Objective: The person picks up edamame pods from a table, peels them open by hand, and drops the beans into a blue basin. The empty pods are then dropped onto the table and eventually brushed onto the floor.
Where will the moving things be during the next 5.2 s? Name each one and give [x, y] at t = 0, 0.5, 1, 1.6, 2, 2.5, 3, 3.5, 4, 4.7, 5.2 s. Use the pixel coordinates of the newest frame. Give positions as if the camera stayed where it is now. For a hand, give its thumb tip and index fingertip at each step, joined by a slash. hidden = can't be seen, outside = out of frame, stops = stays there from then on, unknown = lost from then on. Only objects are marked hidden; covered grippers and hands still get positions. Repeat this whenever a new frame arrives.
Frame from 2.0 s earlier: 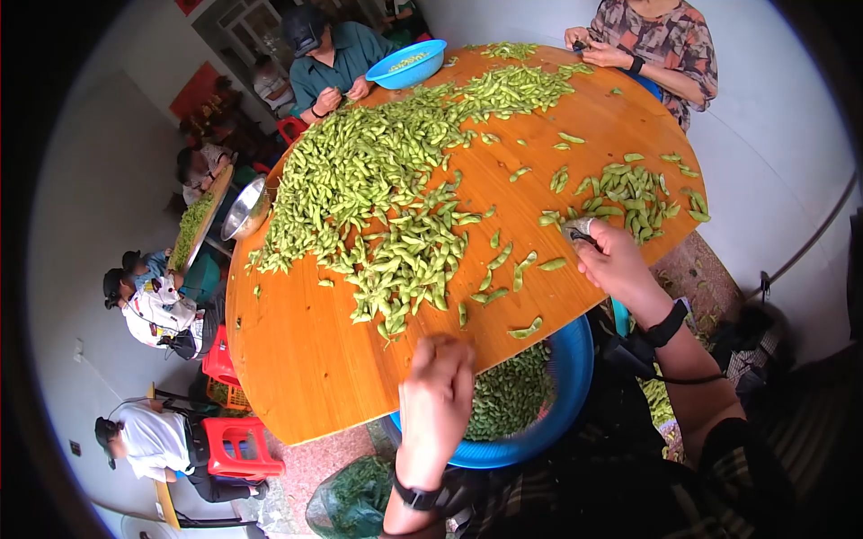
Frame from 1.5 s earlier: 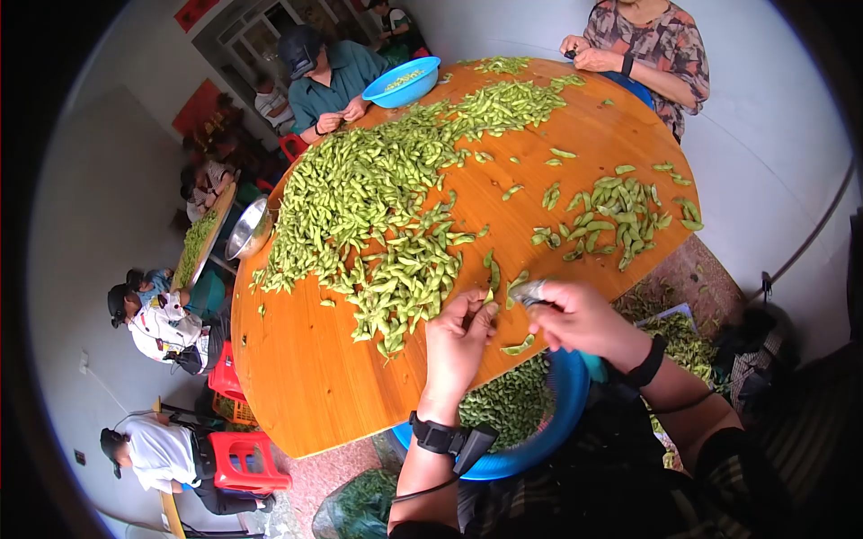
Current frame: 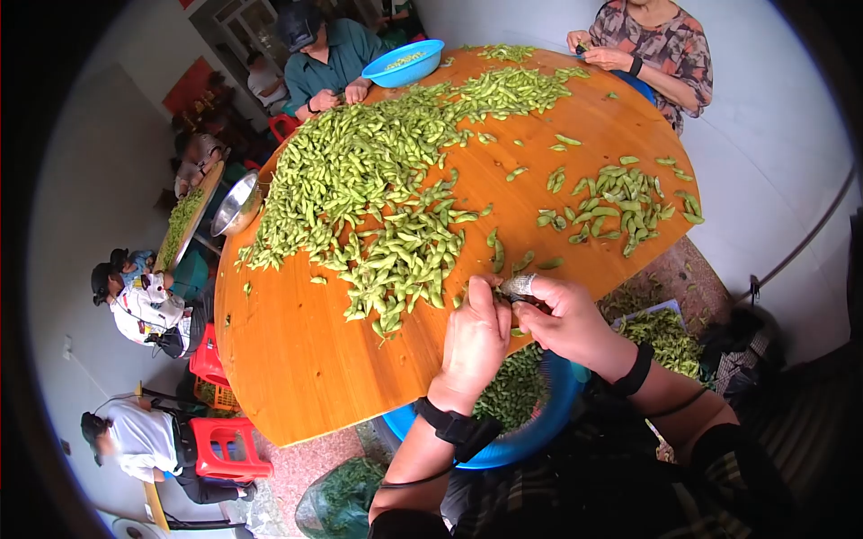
small knife with teal handle: [550, 323] [604, 263] [582, 292] [543, 324] [538, 325] [537, 326] [532, 329] [525, 329] [529, 318] [535, 315] [596, 263]
green edamame pod: [498, 292] [568, 231] hidden hidden hidden hidden hidden hidden hidden hidden hidden
green edamame pod: [457, 300] [457, 300] [514, 269] [485, 300] [483, 297] [478, 298] [473, 300] [468, 302] [471, 294] [484, 296] [559, 240]
left hand: [500, 305]/[492, 284] [475, 311]/[470, 303] [514, 284]/[512, 274] [493, 313]/[491, 300] [478, 311]/[483, 294] [466, 304]/[475, 289] [474, 303]/[476, 298] [462, 304]/[470, 298] [462, 307]/[474, 300] [488, 311]/[491, 318] [484, 397]/[483, 384]
right hand: [520, 311]/[505, 295] [582, 242]/[580, 243] [556, 279]/[538, 276] [509, 312]/[503, 318] [506, 308]/[502, 317] [502, 306]/[496, 311] [494, 313]/[489, 318] [488, 313]/[480, 314] [501, 296]/[488, 298] [499, 303]/[505, 299] [576, 245]/[564, 238]

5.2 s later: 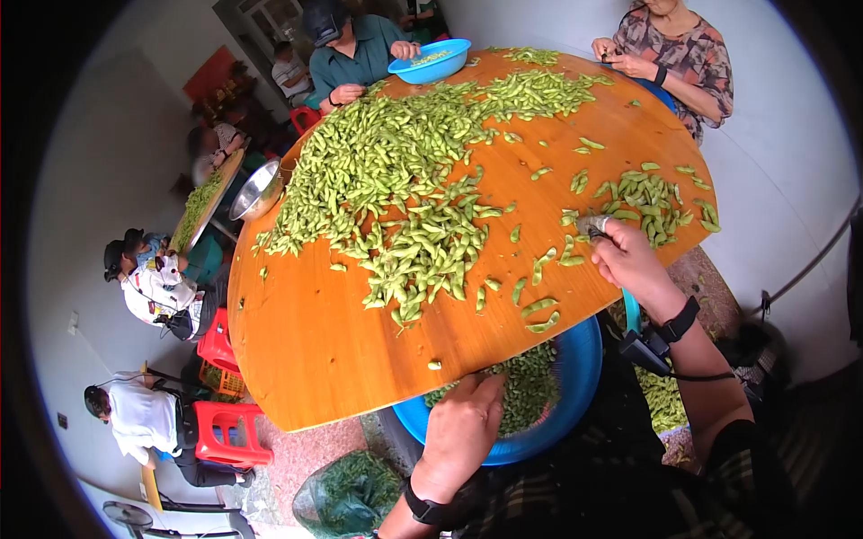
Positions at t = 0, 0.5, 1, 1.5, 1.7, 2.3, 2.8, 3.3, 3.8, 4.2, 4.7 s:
small knife with teal handle: [616, 263] [615, 282] [578, 324] [567, 332] [571, 333] [569, 339] [568, 332] [571, 327] [610, 278] [623, 273] [567, 330]
green edamame pod: hidden [455, 267] [518, 294] [511, 307] [515, 307] [513, 309] [514, 309] [532, 297] [572, 255] [587, 230] hidden
green edamame pod: hidden hidden hidden hidden hidden hidden hidden hidden hidden [450, 280] [509, 298]
left hand: [501, 389]/[501, 376] [473, 277]/[463, 269] [518, 311]/[518, 288] [516, 318]/[512, 297] [521, 317]/[521, 300] [515, 311]/[514, 297] [501, 300]/[505, 296] [517, 302]/[522, 301] [473, 324]/[469, 323] [465, 289]/[451, 289] [504, 309]/[503, 296]
right hand: [597, 244]/[586, 237] [589, 260]/[573, 248] [544, 311]/[534, 317] [532, 321]/[515, 308] [536, 318]/[518, 308] [531, 318]/[518, 317] [530, 315]/[518, 309] [533, 314]/[547, 314] [583, 263]/[590, 254] [609, 256]/[601, 238] [534, 317]/[531, 326]

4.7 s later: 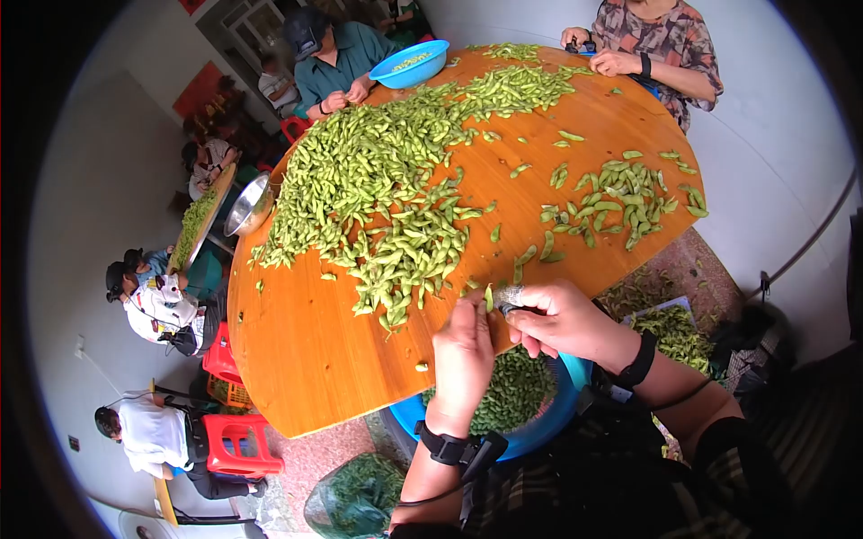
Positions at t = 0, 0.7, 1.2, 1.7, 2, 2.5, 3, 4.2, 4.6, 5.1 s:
small knife with teal handle: [546, 327] [546, 337] [542, 345] [610, 259] [609, 261] [556, 322] [551, 335] [544, 327] [525, 330] [511, 333]
green edamame pod: [488, 298] [488, 311] [487, 321] [565, 225] hidden hidden hidden hidden hidden hidden
green edamame pod: hidden hidden hidden [420, 297] [420, 297] [491, 301] [493, 313] [486, 303] [469, 315] [459, 319]
left hand: [483, 310]/[482, 297] [490, 325]/[487, 316] [479, 323]/[487, 304] [425, 374]/[418, 364] [467, 326]/[457, 324] [491, 312]/[489, 297] [493, 324]/[490, 308] [447, 308]/[460, 304] [447, 311]/[457, 303] [444, 318]/[450, 302]
right hand: [512, 316]/[510, 325] [509, 324]/[502, 325] [515, 334]/[498, 322] [590, 239]/[588, 241] [589, 240]/[587, 241] [520, 308]/[511, 313] [515, 325]/[508, 330] [517, 308]/[503, 296] [481, 322]/[479, 309] [474, 327]/[478, 317]

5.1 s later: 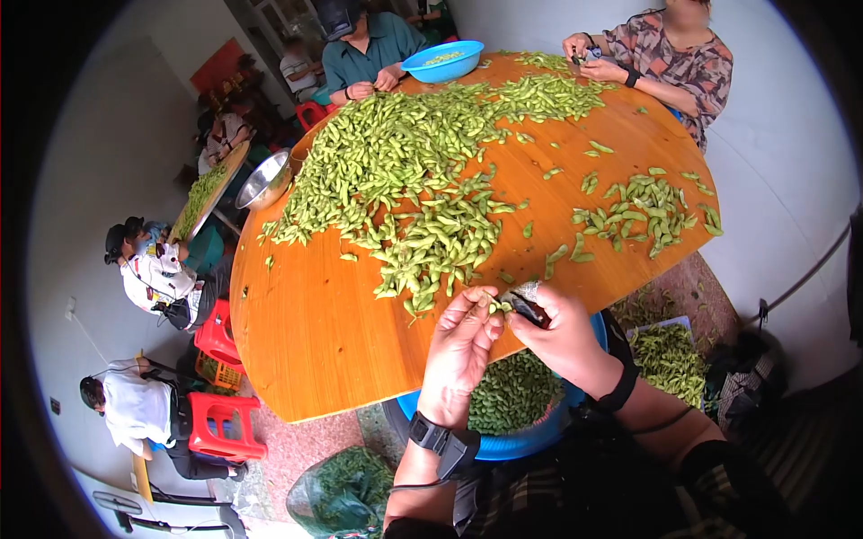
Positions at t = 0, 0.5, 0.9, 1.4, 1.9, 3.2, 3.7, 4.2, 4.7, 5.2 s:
small knife with teal handle: [546, 325] [563, 324] [584, 305] [602, 311] [593, 310] [571, 315] [584, 317] [573, 320] [563, 306] [574, 304]
green edamame pod: [499, 306] [525, 295] [542, 300] hidden hidden hidden hidden hidden hidden hidden
green edamame pod: [506, 278] [506, 278] [506, 278] [506, 276] [529, 288] [520, 286] [527, 290] [524, 291] [522, 284] [533, 290]
left hand: [482, 304]/[488, 289] [519, 313]/[518, 301] [516, 343]/[519, 332] [511, 291]/[509, 282] [529, 287]/[533, 276] [521, 290]/[527, 275] [525, 301]/[530, 274] [515, 294]/[524, 275] [519, 297]/[515, 284] [524, 302]/[528, 291]
right hand: [511, 316]/[515, 306] [537, 311]/[549, 303] [550, 307]/[561, 307] [572, 311]/[559, 294] [562, 296]/[547, 299] [541, 295]/[529, 289] [552, 299]/[537, 290] [544, 304]/[533, 295] [534, 295]/[538, 295] [544, 295]/[553, 297]

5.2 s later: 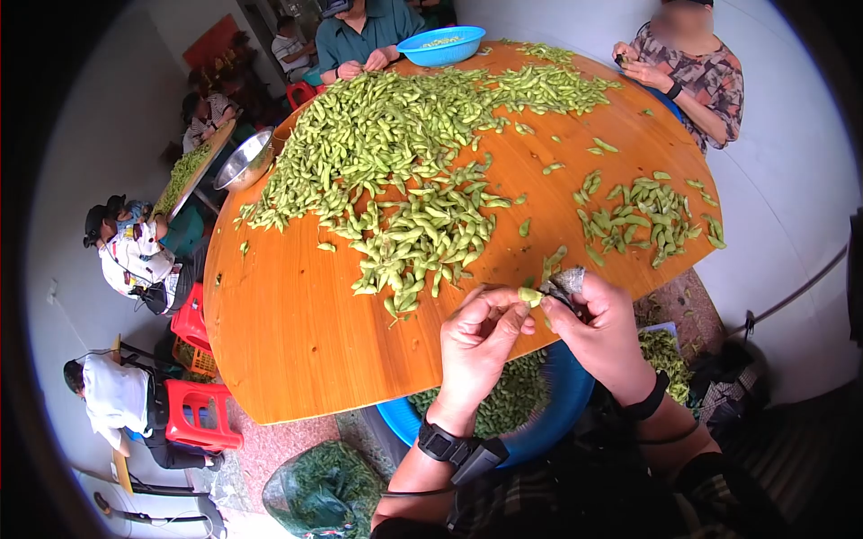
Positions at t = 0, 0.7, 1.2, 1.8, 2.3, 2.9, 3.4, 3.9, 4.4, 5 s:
small knife with teal handle: [577, 317] [577, 315] [572, 320] [619, 295] [646, 233] [584, 319] [572, 318] [572, 322] [577, 332] [578, 324]
green edamame pod: [530, 296] [538, 299] [529, 300] [558, 309] hidden hidden hidden hidden hidden hidden
green edamame pod: hidden hidden hidden hidden [465, 249] [517, 285] [510, 286] [509, 293] [519, 302] [515, 298]
left hand: [521, 311]/[526, 299] [528, 305]/[531, 298] [523, 312]/[534, 309] [522, 403]/[510, 406] [481, 262]/[473, 257] [515, 294]/[518, 272] [505, 294]/[511, 278] [517, 303]/[520, 290] [524, 314]/[519, 297] [521, 306]/[524, 297]
right hand: [544, 305]/[554, 307] [541, 303]/[555, 312] [539, 309]/[555, 318] [583, 304]/[567, 278] [613, 215]/[613, 208] [549, 300]/[533, 304] [536, 299]/[520, 297] [539, 304]/[522, 298] [545, 317]/[538, 328] [544, 310]/[527, 305]

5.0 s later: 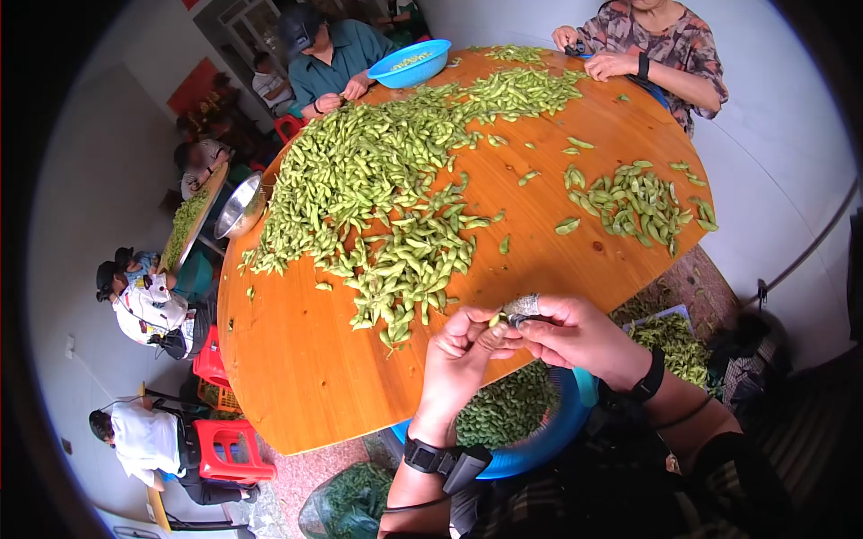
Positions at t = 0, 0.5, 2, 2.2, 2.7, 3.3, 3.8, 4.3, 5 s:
small knife with teal handle: [557, 340] [538, 331] [560, 306] [551, 320] [545, 337] [545, 338] [550, 338] [539, 344] [575, 307]
green edamame pod: [496, 319] [493, 315] hidden [548, 272] [548, 272] [548, 272] [548, 272] [548, 272] hidden
green edamame pod: hidden hidden [452, 265] [483, 294] [487, 316] [486, 318] [482, 315] [481, 325] [523, 272]
left hand: [501, 328]/[502, 319] [475, 322]/[484, 314] [461, 275]/[450, 275] [486, 307]/[482, 289] [494, 325]/[488, 311] [495, 325]/[490, 316] [473, 315]/[483, 303] [470, 318]/[475, 310] [477, 357]/[483, 347]
right hand: [522, 329]/[505, 327] [499, 327]/[509, 321] [530, 290]/[514, 284] [513, 304]/[506, 313] [509, 324]/[502, 330] [507, 327]/[495, 328] [510, 316]/[500, 322] [505, 332]/[491, 319] [544, 275]/[530, 264]

